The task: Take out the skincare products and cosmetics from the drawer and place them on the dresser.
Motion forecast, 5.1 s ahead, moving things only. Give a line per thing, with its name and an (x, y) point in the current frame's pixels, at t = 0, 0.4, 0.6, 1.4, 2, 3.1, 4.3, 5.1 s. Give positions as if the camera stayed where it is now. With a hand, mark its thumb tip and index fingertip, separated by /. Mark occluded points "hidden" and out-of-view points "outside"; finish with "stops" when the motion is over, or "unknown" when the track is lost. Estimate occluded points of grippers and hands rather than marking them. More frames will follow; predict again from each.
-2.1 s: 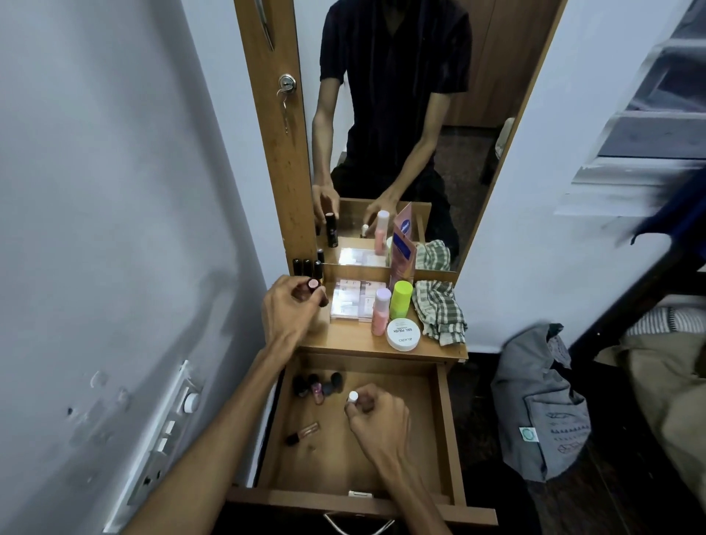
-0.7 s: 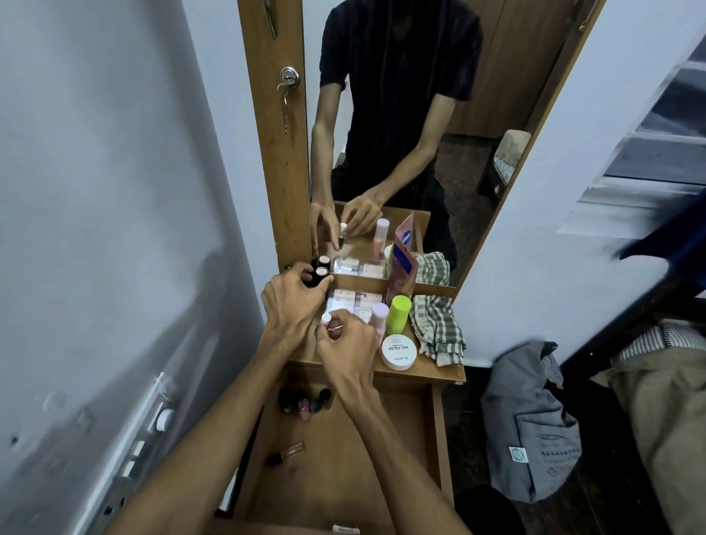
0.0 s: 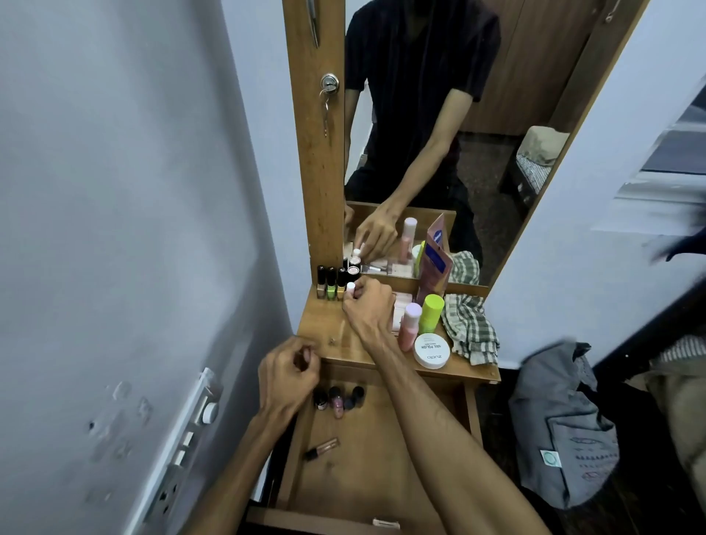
black-capped nail polish: (334, 394) (334, 394) (334, 394) (328, 396) (324, 392) (324, 292) (338, 294) (339, 300)
black-capped brown nail polish: (359, 395) (359, 395) (359, 395) (360, 397) (373, 382) (350, 306) (351, 301) (348, 306)
left hand: (310, 355)/(317, 350) (318, 399)/(324, 384) (331, 407)/(332, 389) (330, 406)/(341, 384) (329, 402)/(337, 386) (333, 296)/(326, 287) (328, 307)/(328, 292) (320, 406)/(324, 392)
right hand: (350, 293)/(349, 296) (351, 291)/(352, 290) (348, 302)/(354, 290) (362, 408)/(355, 391) (370, 391)/(368, 377) (346, 309)/(349, 295) (348, 304)/(351, 290) (352, 348)/(348, 337)

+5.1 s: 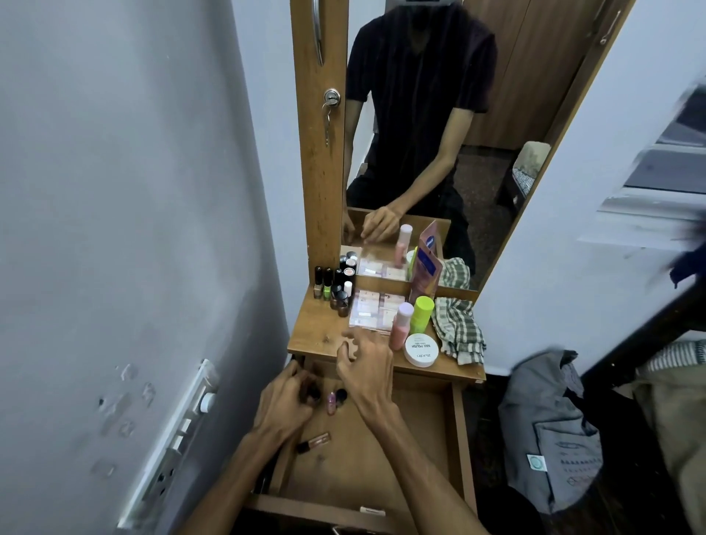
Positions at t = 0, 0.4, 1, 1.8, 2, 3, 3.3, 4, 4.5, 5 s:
black-capped nail polish: (312, 393) (310, 392) (305, 374) (321, 296) stops
black-capped dark nail polish: (341, 396) (341, 397) (341, 398) (347, 395) (350, 387) (335, 308) (333, 302) (336, 302) (334, 306) (332, 307)
pink and red lip balm: (332, 403) (332, 403) (332, 403) (332, 403) (332, 403) (332, 403) (332, 403) (330, 400) (318, 365) (308, 310)
left hand: (313, 400)/(318, 387) (314, 398)/(317, 387) (308, 372)/(301, 368) (323, 291)/(321, 286) (324, 290)/(322, 285) (306, 375)/(309, 373) (334, 405)/(326, 392) (335, 402)/(337, 393) (322, 368)/(322, 361) (307, 306)/(308, 300)
right hand: (346, 345)/(343, 334) (350, 403)/(343, 382) (347, 406)/(341, 390) (347, 399)/(348, 392) (349, 390)/(352, 381) (330, 311)/(336, 307) (326, 301)/(333, 298) (331, 299)/(336, 295) (338, 313)/(337, 296) (346, 363)/(343, 357)

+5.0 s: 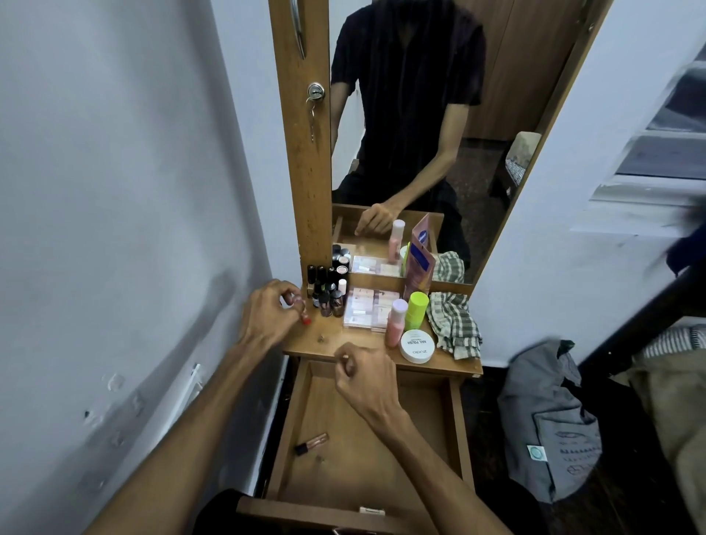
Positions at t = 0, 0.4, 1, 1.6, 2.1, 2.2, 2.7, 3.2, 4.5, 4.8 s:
pink and red lip balm: (301, 310) (311, 298) stops
peach lip gloss with black cap: (312, 443) (312, 443) (312, 443) (329, 424) (327, 379) (327, 365) (339, 322) (335, 314) stops
left hand: (299, 306)/(301, 299) (311, 290)/(310, 283) (313, 294)/(311, 279) (311, 297)/(310, 282) (316, 326)/(318, 321) (315, 331)/(316, 327) (305, 393)/(312, 385) (306, 421)/(317, 416) (304, 448)/(319, 441) (314, 469)/(320, 469)
right hand: (341, 362)/(338, 356) (334, 429)/(327, 407) (322, 440)/(323, 435) (338, 428)/(336, 422) (331, 389)/(335, 389) (328, 375)/(334, 376) (331, 326)/(337, 330) (332, 319)/(338, 319) (435, 386)/(433, 380) (460, 318)/(479, 318)

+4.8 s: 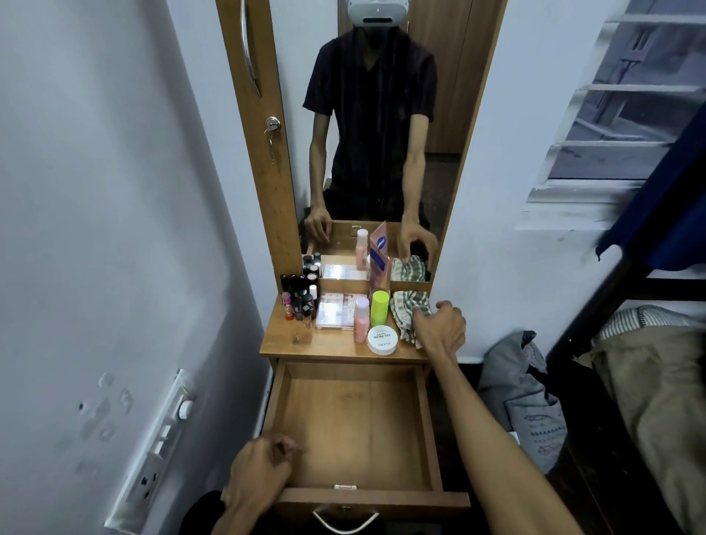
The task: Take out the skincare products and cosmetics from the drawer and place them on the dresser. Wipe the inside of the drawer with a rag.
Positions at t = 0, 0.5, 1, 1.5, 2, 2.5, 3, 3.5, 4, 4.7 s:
green and white checked rag: (408, 313) (410, 319) (408, 319) (392, 398) (379, 378) (386, 406) (297, 399) (287, 466) (387, 425) (364, 457)
left hand: (291, 455)/(296, 453) (289, 453)/(297, 451) (290, 449)/(299, 447) (329, 426)/(337, 424) (330, 418)/(327, 400) (274, 416)/(281, 387) stops
right hand: (417, 310)/(434, 310) (413, 313)/(421, 316) (408, 310)/(417, 307) (395, 385)/(395, 377) (402, 402)/(392, 379) (383, 392)/(392, 387) (287, 403)/(292, 391) (299, 469)/(288, 474) (379, 439)/(376, 430) (368, 457)/(362, 446)

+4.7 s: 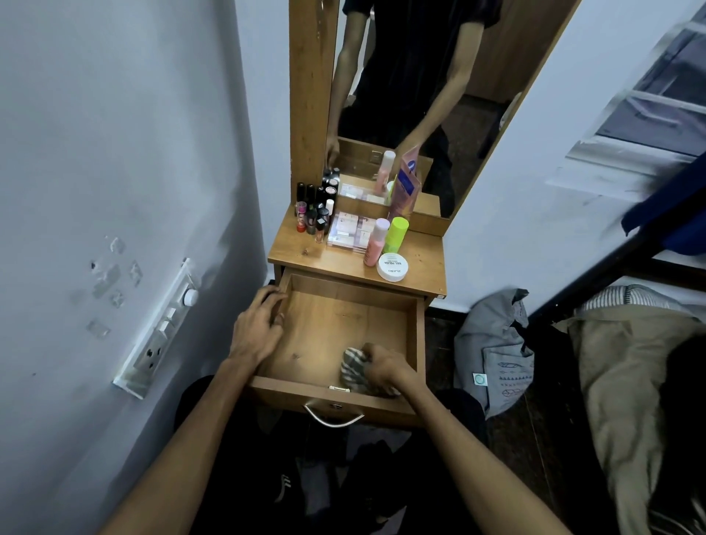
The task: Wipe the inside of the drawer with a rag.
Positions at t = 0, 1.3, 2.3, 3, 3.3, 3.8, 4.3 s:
green and white checked rag: (357, 370) (341, 424) (274, 289) (260, 362) (361, 392) (377, 298) (408, 320)
left hand: (279, 319)/(285, 297) (278, 318)/(286, 297) (247, 302)/(265, 297) (264, 321)/(272, 317) (271, 325)/(272, 315) (274, 339)/(272, 314) (276, 338)/(272, 315)
right hand: (362, 369)/(357, 360) (336, 396)/(340, 413) (288, 306)/(272, 285) (259, 368)/(270, 376) (339, 363)/(347, 361) (373, 311)/(366, 294) (407, 332)/(411, 311)

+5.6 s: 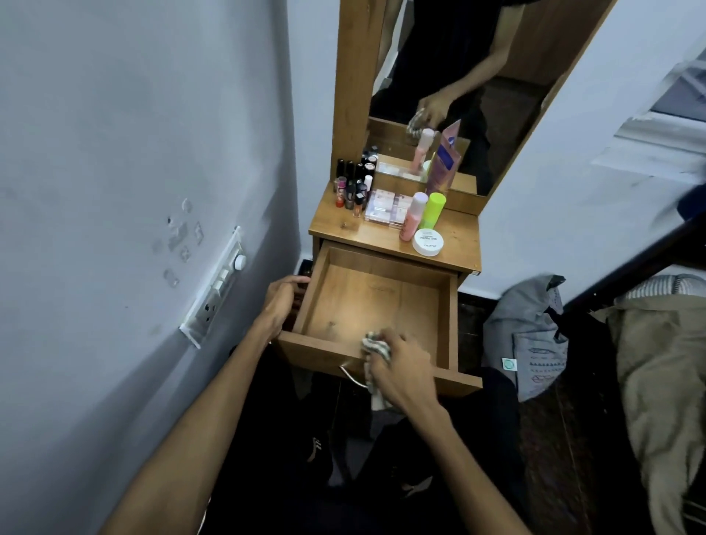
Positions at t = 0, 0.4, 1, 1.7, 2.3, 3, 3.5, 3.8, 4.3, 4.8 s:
green and white checked rag: (377, 362) (272, 342) (356, 330) (462, 366) (470, 391) (324, 353) (296, 365) (333, 400) (400, 301) (410, 305)
left hand: (292, 287)/(311, 280) (290, 296)/(309, 288) (301, 290)/(310, 289) (307, 296)/(306, 288) (308, 299)/(306, 288) (304, 304)/(307, 290) (305, 307)/(307, 291) (308, 305)/(307, 291) stops
right hand: (372, 349)/(371, 341) (274, 341)/(266, 322) (369, 320)/(345, 312) (461, 370)/(468, 350) (465, 398)/(488, 384) (319, 384)/(320, 358) (304, 396)/(291, 373) (340, 403)/(333, 388) (420, 303)/(418, 279) (430, 298)/(421, 282)

